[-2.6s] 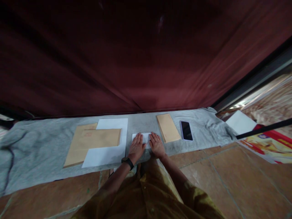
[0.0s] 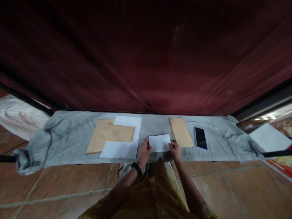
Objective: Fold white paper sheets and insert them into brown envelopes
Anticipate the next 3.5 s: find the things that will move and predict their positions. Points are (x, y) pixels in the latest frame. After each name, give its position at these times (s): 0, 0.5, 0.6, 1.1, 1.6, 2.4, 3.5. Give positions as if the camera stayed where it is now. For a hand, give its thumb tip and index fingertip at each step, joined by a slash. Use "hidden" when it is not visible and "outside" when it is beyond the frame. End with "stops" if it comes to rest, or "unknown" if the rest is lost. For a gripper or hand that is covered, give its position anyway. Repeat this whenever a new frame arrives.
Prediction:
left hand: (150, 148)/(149, 140) (153, 159)/(155, 152) (153, 161)/(156, 153) (153, 157)/(157, 150) (155, 161)/(157, 151) (125, 144)/(127, 127) (122, 143)/(126, 124)
right hand: (170, 144)/(168, 145) (170, 144)/(169, 145) (171, 144)/(169, 145) (171, 142)/(169, 144) (171, 144)/(170, 143) (158, 153)/(157, 145) (126, 131)/(126, 134)

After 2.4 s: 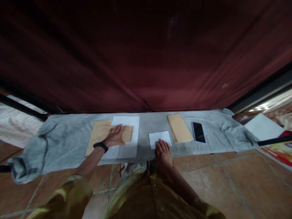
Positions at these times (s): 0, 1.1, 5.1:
brown envelope: (116, 133) (114, 132) (139, 150)
left hand: (124, 144)/(126, 127) (121, 143)/(124, 124) (142, 157)/(153, 144)
right hand: (158, 150)/(156, 143) (125, 131)/(124, 134) unknown

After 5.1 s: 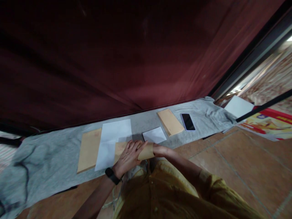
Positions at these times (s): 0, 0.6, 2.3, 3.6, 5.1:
folded white paper: (154, 136) (153, 137) (148, 143) (148, 144) hidden
brown envelope: (133, 151) (119, 152) (119, 150) (133, 140) (144, 129)
left hand: (138, 158)/(147, 142) (125, 157)/(126, 138) (127, 156)/(128, 139) (135, 152)/(136, 136) (143, 145)/(135, 137)

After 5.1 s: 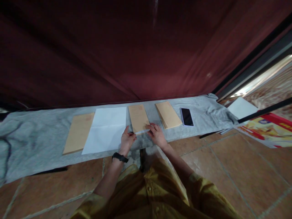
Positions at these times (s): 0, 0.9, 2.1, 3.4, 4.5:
left hand: (137, 134)/(129, 126) (136, 134)/(130, 127) (137, 133)/(139, 133) (142, 140)/(144, 132) (144, 139)/(143, 131)
right hand: (149, 133)/(146, 127) (145, 132)/(142, 128) (147, 131)/(145, 130) (143, 137)/(140, 131) (150, 136)/(148, 130)

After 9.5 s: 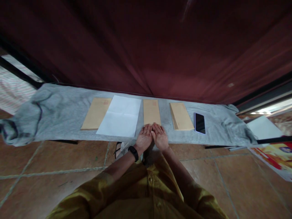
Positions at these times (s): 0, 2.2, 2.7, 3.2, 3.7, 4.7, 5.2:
brown envelope: (151, 113) (156, 116) (154, 116) (154, 116) (157, 114) (185, 114) (184, 114)
left hand: (150, 135)/(151, 128) (152, 127)/(151, 130) (150, 128)/(149, 130) (152, 127)/(149, 128) (157, 129)/(154, 127) (161, 134)/(157, 134) (160, 135)/(157, 135)
right hand: (152, 132)/(152, 126) (154, 128)/(148, 128) (157, 134)/(155, 128) (162, 133)/(162, 128) (170, 130)/(168, 130) (191, 123)/(192, 128) (190, 123)/(191, 128)

